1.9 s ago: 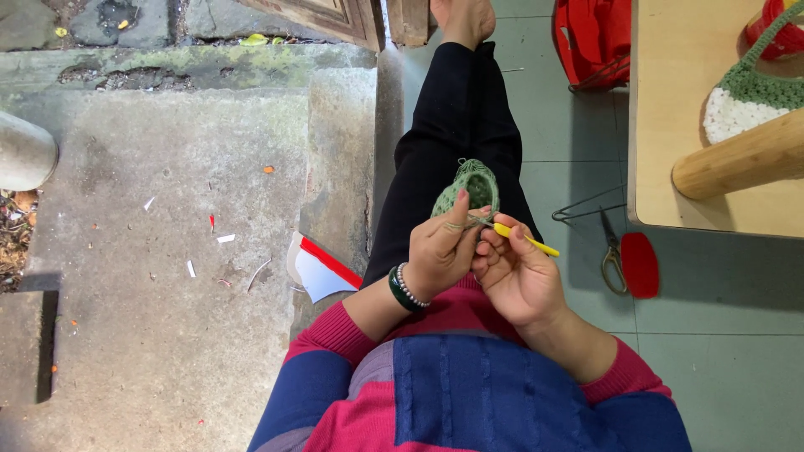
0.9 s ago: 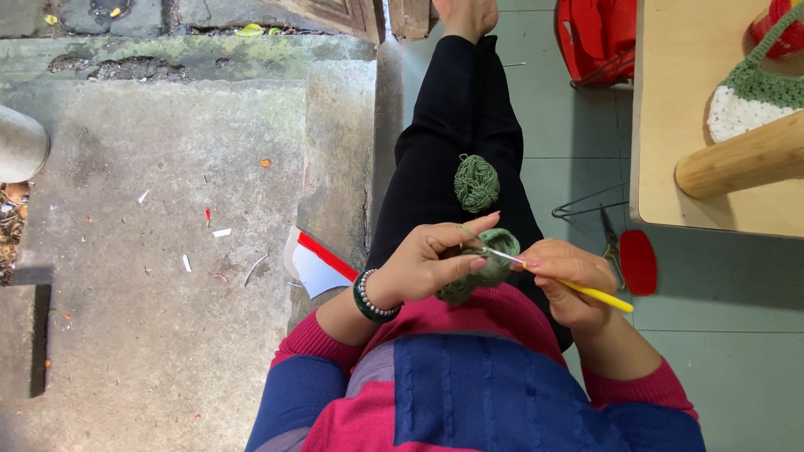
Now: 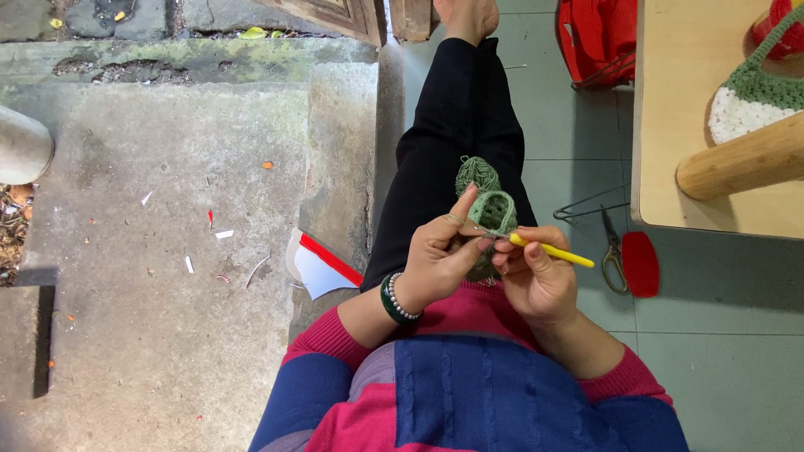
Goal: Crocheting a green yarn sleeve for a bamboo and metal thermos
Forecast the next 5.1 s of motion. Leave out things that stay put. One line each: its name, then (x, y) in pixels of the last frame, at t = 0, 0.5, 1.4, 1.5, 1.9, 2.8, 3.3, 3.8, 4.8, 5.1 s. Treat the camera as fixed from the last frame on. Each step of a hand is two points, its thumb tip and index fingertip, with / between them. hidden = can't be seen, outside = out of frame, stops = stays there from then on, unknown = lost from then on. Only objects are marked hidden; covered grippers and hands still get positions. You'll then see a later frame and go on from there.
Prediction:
yellow-handled crochet hook: (538, 247) (556, 278) (560, 254) (549, 254) (560, 224) (534, 299) (549, 298) (544, 231) (530, 223) (522, 226)
green crocheted sleeve: (490, 227) (482, 266) (489, 274) (492, 264) (485, 270) (483, 260) (489, 220) (493, 232) (490, 215) (486, 181)
left hand: (486, 240)/(472, 191) (477, 261)/(481, 207) (492, 259)/(498, 202) (490, 253)/(492, 196) (504, 252)/(509, 198) (491, 260)/(498, 208) (482, 243)/(502, 200) (493, 237)/(501, 180) (485, 220)/(488, 174) (490, 216)/(470, 173)
right hand: (532, 245)/(522, 234) (527, 273)/(523, 262) (538, 253)/(525, 254) (527, 248)/(517, 246) (546, 221)/(536, 220) (508, 257)/(500, 256) (514, 282)/(511, 274) (537, 226)/(524, 226) (525, 215)/(514, 211) (525, 221)/(514, 212)

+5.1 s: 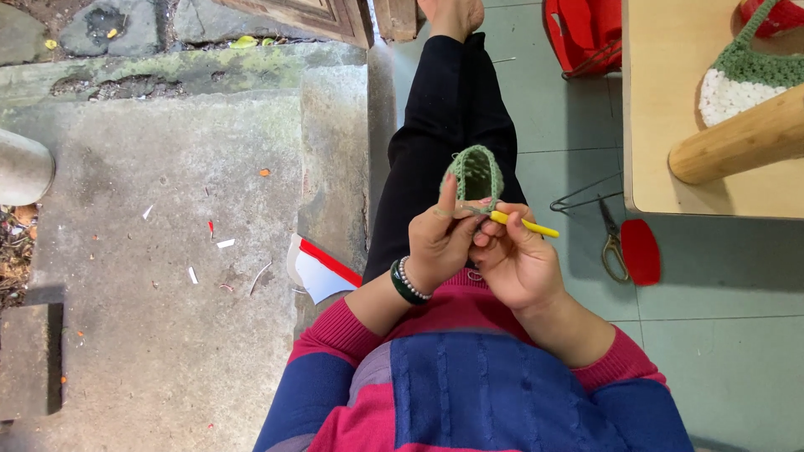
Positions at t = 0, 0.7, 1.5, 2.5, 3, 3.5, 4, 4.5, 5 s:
yellow-handled crochet hook: (513, 222) (565, 262) (521, 227) (561, 263) (580, 254) (525, 252) (514, 253) (548, 234) (513, 240)
green crocheted sleeve: (472, 180) (473, 271) (481, 230) (475, 261) (476, 253) (483, 217) (475, 225) (474, 223) (470, 218)
left hand: (478, 214)/(454, 173) (480, 260)/(486, 202) (481, 231)/(478, 185) (479, 255)/(477, 197) (474, 250)/(477, 192) (480, 234)/(490, 211) (483, 235)/(491, 213) (467, 231)/(474, 196) (469, 227)/(479, 200)
right hand: (515, 217)/(503, 209) (532, 265)/(529, 256) (516, 219)/(505, 218) (532, 262)/(529, 254) (558, 250)/(548, 240) (493, 236)/(504, 228) (489, 233)/(496, 225) (513, 218)/(508, 215) (484, 223)/(486, 215)

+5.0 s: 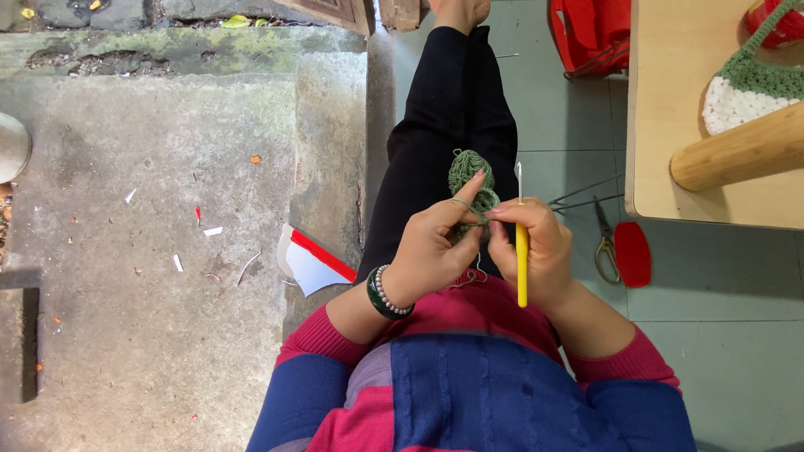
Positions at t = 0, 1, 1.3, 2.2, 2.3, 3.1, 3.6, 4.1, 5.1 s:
yellow-handled crochet hook: (521, 241) (497, 245) (555, 230) (523, 264) (522, 261) (512, 266) (521, 260) (530, 230) (558, 283)
green crocheted sleeve: (477, 216) (469, 219) (465, 239) (465, 210) (465, 210) (479, 217) (476, 237) (482, 202) (465, 274)
left hand: (475, 225)/(487, 198) (466, 227)/(471, 213) (463, 218)/(469, 191) (467, 206)/(472, 189) (468, 206)/(473, 190) (477, 215)/(474, 180) (481, 220)/(461, 161) (476, 215)/(462, 166) (465, 253)/(493, 201)
right hand: (491, 222)/(494, 214) (484, 225)/(472, 226) (522, 215)/(511, 193) (493, 241)/(487, 229) (495, 239)/(488, 228) (485, 242)/(485, 226) (498, 249)/(493, 236) (523, 224)/(510, 214) (511, 274)/(504, 272)

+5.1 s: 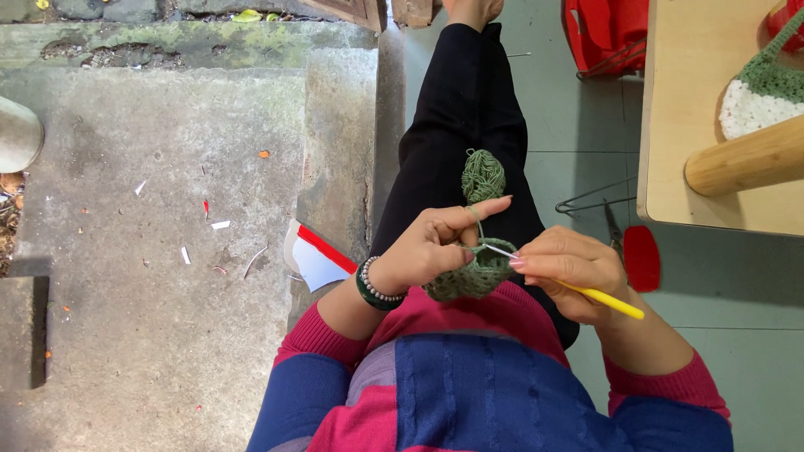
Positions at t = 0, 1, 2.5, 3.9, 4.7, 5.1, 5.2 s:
yellow-handled crochet hook: (568, 284) (552, 237) (549, 218) (572, 252) (536, 315) (576, 294) (567, 262)
green crocheted sleeve: (472, 272) (473, 211) (491, 277) (485, 291) (492, 301) (490, 256) (482, 270)
left hand: (474, 251)/(503, 200) (500, 236)/(504, 190) (472, 262)/(491, 199) (481, 279)/(502, 228) (486, 288)/(513, 229) (481, 264)/(505, 234) (482, 259)/(503, 221)
right hand: (521, 274)/(513, 271) (563, 226)/(512, 228) (538, 217)/(519, 222) (536, 253)/(531, 255) (500, 306)/(499, 298) (550, 288)/(535, 280) (547, 260)/(533, 260)

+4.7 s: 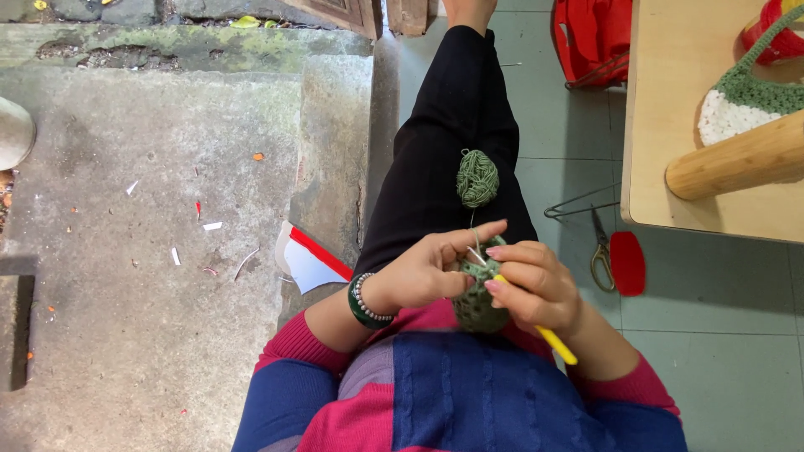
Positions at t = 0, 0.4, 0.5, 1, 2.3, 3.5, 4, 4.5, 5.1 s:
yellow-handled crochet hook: (523, 305) (561, 285) (554, 256) (520, 232) (565, 263) (556, 250) (526, 236) (542, 233) (535, 229)
green crocheted sleeve: (481, 293) (479, 249) (471, 263) (458, 265) (473, 278) (501, 262) (455, 266) (464, 279) (473, 265)
left hand: (476, 281)/(501, 223) (470, 257)/(494, 228) (472, 253)/(492, 215) (476, 236)/(481, 182) (478, 254)/(482, 197) (489, 265)/(498, 194) (475, 299)/(482, 214) (456, 288)/(474, 185) (487, 240)/(467, 182)
right hand: (488, 296)/(487, 288) (536, 279)/(522, 272) (534, 253)/(520, 254) (510, 224)/(496, 217) (533, 264)/(525, 255) (547, 250)/(510, 251) (513, 235)/(490, 245) (528, 231)/(502, 242) (527, 224)/(503, 229)

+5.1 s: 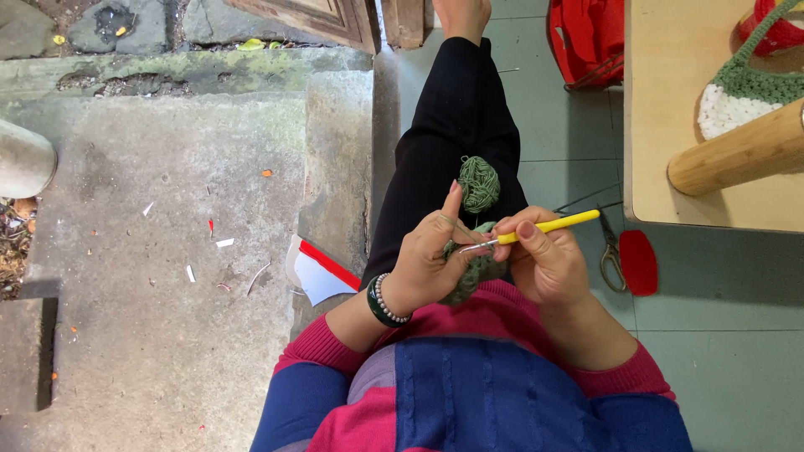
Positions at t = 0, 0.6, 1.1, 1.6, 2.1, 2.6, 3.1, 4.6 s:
yellow-handled crochet hook: (533, 230) (538, 241) (522, 235) (513, 241) (553, 259) (574, 269) (535, 252) (536, 245)
green crocheted sleeve: (472, 267) (474, 276) (473, 233) (482, 217) (472, 259) (464, 287) (473, 279) (551, 297)
left hand: (484, 243)/(460, 187) (486, 246)/(455, 169) (483, 234)/(441, 191) (476, 231)/(407, 172) (476, 250)/(433, 171) (479, 281)/(480, 196) (487, 254)/(464, 181) (434, 272)/(426, 268)
right hand: (524, 225)/(501, 231) (511, 233)/(498, 229) (517, 227)/(500, 224) (518, 240)/(502, 224) (532, 258)/(521, 246) (547, 275)/(532, 269) (521, 241)/(502, 240) (516, 266)/(519, 280)

